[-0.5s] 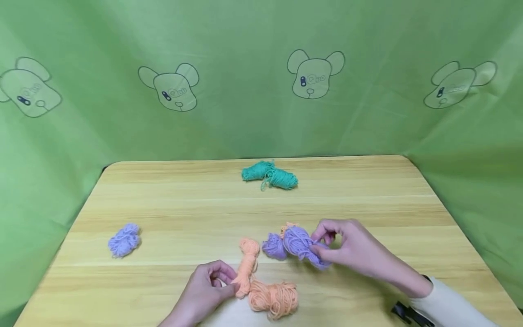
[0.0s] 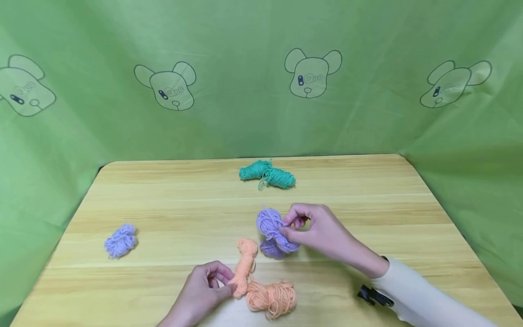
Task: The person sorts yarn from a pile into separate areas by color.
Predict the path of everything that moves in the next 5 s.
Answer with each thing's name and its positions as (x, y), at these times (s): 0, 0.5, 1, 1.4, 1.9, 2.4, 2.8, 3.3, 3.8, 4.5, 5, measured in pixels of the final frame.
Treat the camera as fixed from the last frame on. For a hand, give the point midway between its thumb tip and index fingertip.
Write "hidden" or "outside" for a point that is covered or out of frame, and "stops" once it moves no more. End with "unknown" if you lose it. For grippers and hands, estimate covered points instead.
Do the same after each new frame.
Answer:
large purple yarn skein: (275, 230) (250, 224) (223, 221) (205, 221) (193, 226) (174, 225) (166, 228) (161, 231) (158, 231) (152, 231) (149, 230)
right hand: (295, 230) (268, 223) (241, 221) (226, 222) (213, 227) (195, 226) (186, 228) (182, 229) (179, 229) (174, 229) (174, 228)

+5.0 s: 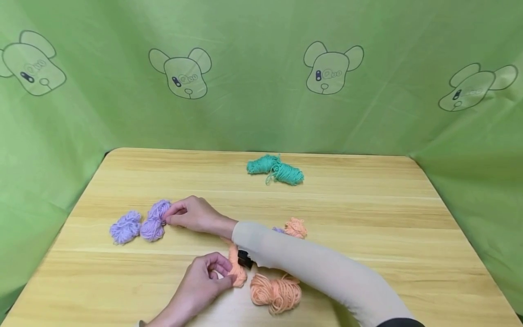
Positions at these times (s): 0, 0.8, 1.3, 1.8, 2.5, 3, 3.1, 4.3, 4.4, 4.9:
small purple yarn bundle: (279, 231) (279, 231) (279, 231) (279, 231) (279, 231) (279, 231) (279, 231) (279, 242) stops
right hand: (180, 219) (200, 204) (221, 202) (242, 205) (271, 215) (286, 220) (287, 222) (290, 242) stops

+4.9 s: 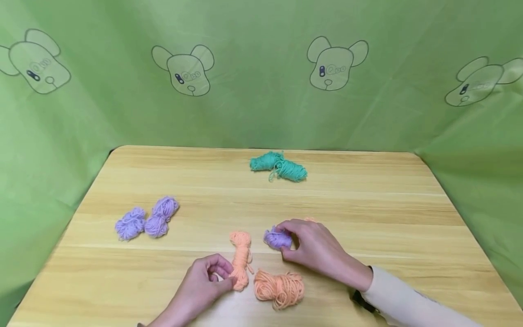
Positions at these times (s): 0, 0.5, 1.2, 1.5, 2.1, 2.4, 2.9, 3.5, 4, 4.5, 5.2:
small purple yarn bundle: (279, 239) (279, 238) (275, 220) (267, 217) (242, 204) (226, 207) (205, 212) (190, 216) (185, 218) (180, 217) (181, 216)
right hand: (292, 239) (292, 239) (291, 223) (284, 221) (259, 208) (243, 210) (220, 213) (204, 216) (200, 218) (198, 213) (201, 209)

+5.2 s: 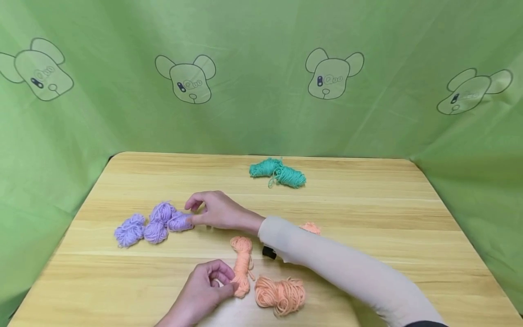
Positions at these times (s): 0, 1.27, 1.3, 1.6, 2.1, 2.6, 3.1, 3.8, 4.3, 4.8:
thin peach yarn skein: (242, 265) (242, 265) (242, 265) (242, 265) (242, 265) (242, 265) (243, 263) (241, 263) (229, 264) (212, 261)
left hand: (249, 282) (249, 281) (249, 281) (249, 281) (248, 280) (249, 280) (248, 279) (241, 277) (229, 271) (211, 266)
right hand: (201, 215) (237, 213) (237, 213) (245, 217) (264, 235) (281, 257) (293, 284) (301, 288) stops

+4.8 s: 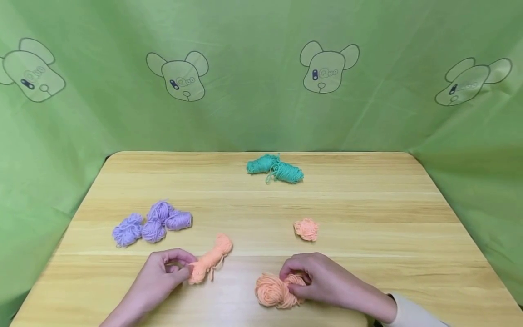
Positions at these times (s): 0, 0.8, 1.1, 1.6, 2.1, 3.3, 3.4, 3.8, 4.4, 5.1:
thin peach yarn skein: (210, 259) (190, 255) (183, 251) (174, 249) (176, 250) (227, 267) (231, 268) (240, 269) (250, 273) (252, 272)
thick peach yarn skein: (279, 291) (279, 291) (279, 291) (279, 290) (279, 290) (279, 289) (280, 290) (280, 288) (285, 284) (303, 268)
left hand: (209, 264) (189, 262) (182, 259) (173, 253) (174, 258) (228, 278) (232, 279) (242, 280) (253, 286) (258, 284)
right hand: (298, 284) (297, 284) (297, 284) (298, 284) (298, 284) (299, 285) (299, 285) (300, 284) (304, 279) (324, 267)

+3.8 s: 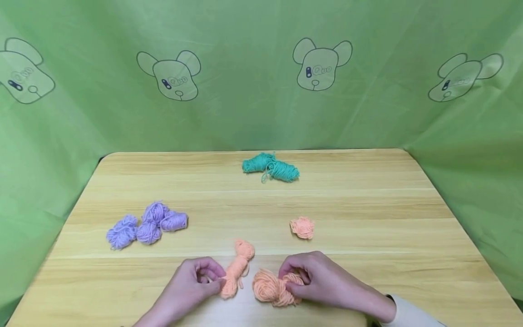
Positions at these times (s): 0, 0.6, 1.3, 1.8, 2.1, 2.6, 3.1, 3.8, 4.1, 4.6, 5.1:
thin peach yarn skein: (236, 269) (246, 272) (249, 272) (250, 271) (250, 271) (251, 271) stops
thick peach yarn skein: (277, 287) (281, 282) (299, 266) (320, 253) (337, 242) (355, 235) (376, 231) (397, 232) (404, 233) (409, 234) (412, 234)
left hand: (239, 280) (249, 285) (255, 283) (257, 282) stops
right hand: (297, 282) (300, 277) (319, 265) (342, 254) (356, 245) (374, 238) (395, 234) (417, 235) (424, 236) (427, 238) (433, 238)

